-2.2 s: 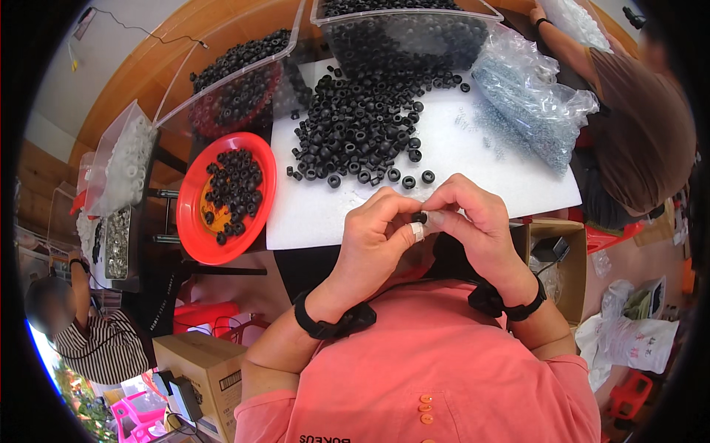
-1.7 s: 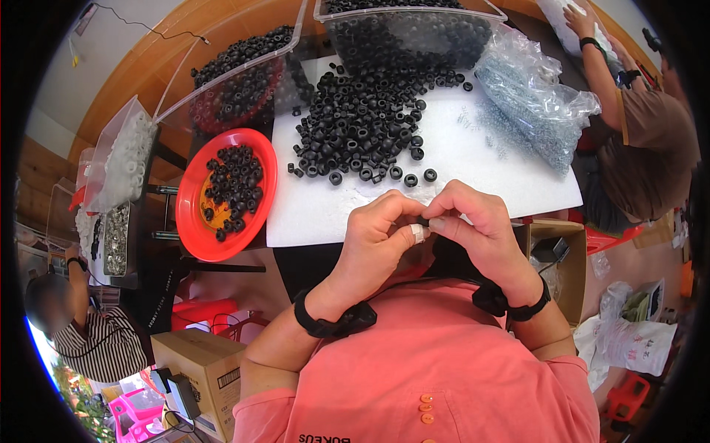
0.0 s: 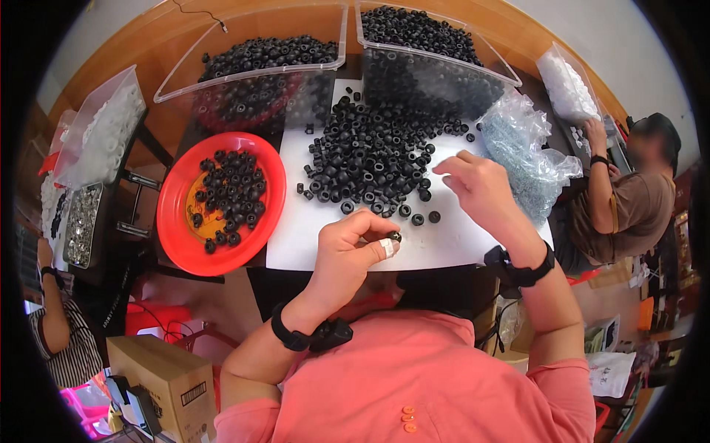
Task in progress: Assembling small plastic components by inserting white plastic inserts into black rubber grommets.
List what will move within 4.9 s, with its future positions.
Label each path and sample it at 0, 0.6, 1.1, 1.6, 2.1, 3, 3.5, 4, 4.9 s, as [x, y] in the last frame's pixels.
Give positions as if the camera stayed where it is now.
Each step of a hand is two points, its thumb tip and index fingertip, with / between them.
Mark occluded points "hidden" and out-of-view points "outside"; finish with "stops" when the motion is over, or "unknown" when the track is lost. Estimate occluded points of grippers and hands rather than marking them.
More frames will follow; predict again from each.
small black cylindrical insert: hidden [453, 180] [463, 212] [457, 211] [459, 210] [403, 226] [406, 229] [406, 232] hidden
right hand: [446, 182]/[439, 173] [456, 186]/[456, 179] [474, 203]/[478, 201] [459, 214]/[466, 212] [460, 212]/[465, 211] [407, 231]/[407, 227] [413, 233]/[415, 227] [411, 238]/[413, 230] [405, 245]/[408, 240]

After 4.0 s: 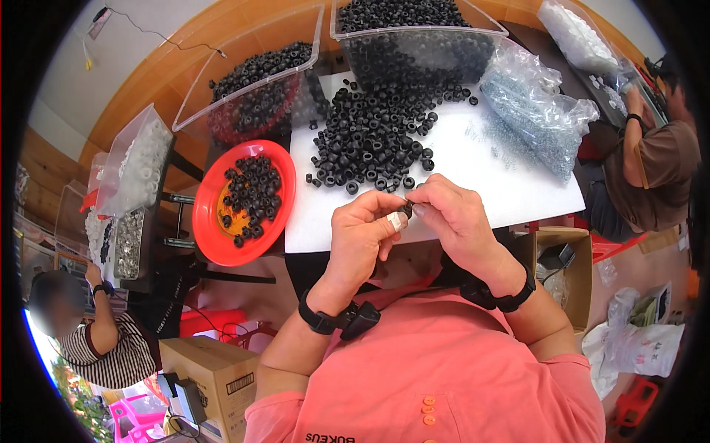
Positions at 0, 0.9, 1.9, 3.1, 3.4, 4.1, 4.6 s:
black rubber grommet: [406, 210] [401, 220] [378, 236] hidden hidden hidden hidden
left hand: [402, 214]/[403, 203] [396, 225]/[398, 214] [374, 236]/[377, 226] [258, 193]/[250, 179] [420, 201]/[430, 162] [412, 204]/[422, 191] [398, 208]/[404, 196]
right hand: [419, 210]/[417, 201] [412, 217]/[412, 211] [387, 248]/[384, 233] [496, 158]/[499, 151] [475, 144]/[480, 124] [447, 164]/[460, 134] [439, 174]/[445, 146]

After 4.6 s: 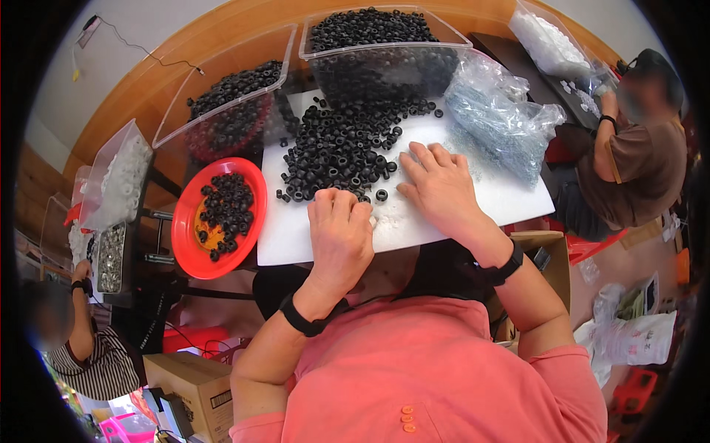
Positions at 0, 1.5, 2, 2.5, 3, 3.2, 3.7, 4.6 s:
black rubber grommet: hidden hidden [326, 230] [347, 231] [328, 218] stops
left hand: [365, 220]/[369, 208] [324, 233]/[331, 220] [316, 237]/[324, 224] [342, 236]/[347, 223] [322, 221]/[329, 209] [323, 222]/[328, 208] unknown
right hand: [405, 186]/[410, 158] [417, 192]/[418, 184] [397, 215]/[396, 208] [357, 235]/[352, 224] [374, 208]/[366, 201] [382, 197]/[373, 192] [370, 215]/[361, 207] [370, 221]/[363, 214]

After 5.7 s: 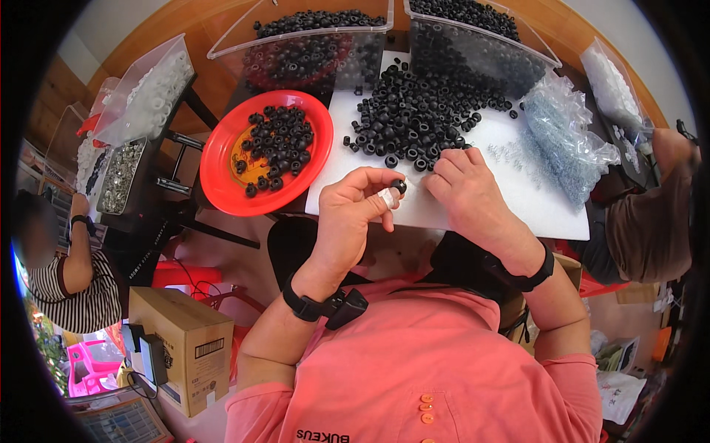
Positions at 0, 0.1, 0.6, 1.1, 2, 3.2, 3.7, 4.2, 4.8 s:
black rubber grommet: [398, 186] [398, 186] [397, 187] [394, 185] [405, 186] [401, 190] [411, 194] [406, 199] [411, 208]
left hand: [394, 191]/[400, 177] [394, 191]/[399, 177] [393, 192]/[398, 178] [387, 188]/[395, 172] [401, 188]/[405, 178] [397, 187]/[401, 179] [404, 190]/[412, 193] [406, 194]/[412, 198] [400, 205]/[400, 207]
right hand: [438, 193]/[439, 189] [437, 195]/[438, 191] [429, 205]/[425, 201] [432, 210]/[426, 206] [417, 178]/[425, 171] [406, 204]/[418, 195] [409, 199]/[426, 193] [409, 198]/[424, 193] [403, 215]/[421, 202]

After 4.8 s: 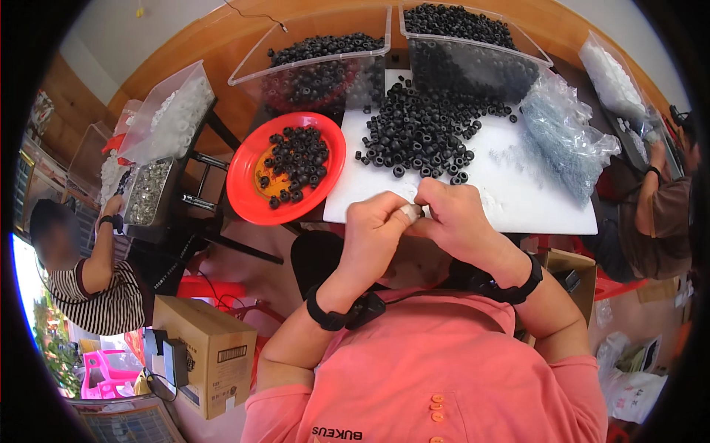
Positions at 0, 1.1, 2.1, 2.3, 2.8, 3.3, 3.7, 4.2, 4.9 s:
left hand: [411, 211]/[411, 212] [409, 219]/[416, 207] [413, 209]/[416, 198] [409, 209]/[413, 198] [332, 171]/[323, 159] [441, 191]/[447, 170] [484, 163]/[498, 155] [478, 159]/[486, 154] [466, 177]/[473, 174]
right hand: [413, 220]/[429, 206] [427, 211]/[427, 204] [427, 200]/[427, 201] [417, 205]/[421, 201] [508, 297]/[494, 266] [567, 370]/[517, 365] [603, 338]/[550, 354] [587, 359]/[547, 360] [553, 186]/[550, 169]

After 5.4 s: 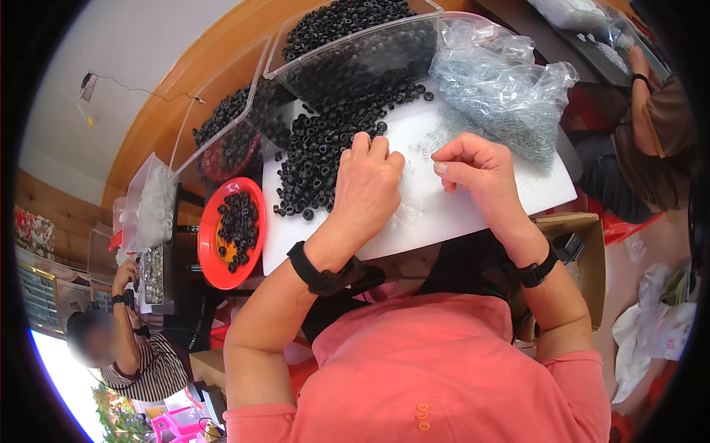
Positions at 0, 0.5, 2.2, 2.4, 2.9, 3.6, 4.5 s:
black rubber grommet: hidden hidden [314, 208] [319, 229] [316, 229] [349, 238] [309, 226]
left hand: [390, 174]/[395, 169] [389, 168]/[394, 162] [312, 214]/[308, 205] [320, 233]/[316, 226] [309, 237]/[312, 225] [344, 240]/[355, 226] [298, 233]/[308, 214]
right hand: [441, 166]/[439, 163] [436, 171]/[436, 167] [390, 202]/[391, 196] [390, 207]/[392, 200] [391, 208]/[393, 202] [358, 239]/[355, 234] [381, 203]/[375, 198]

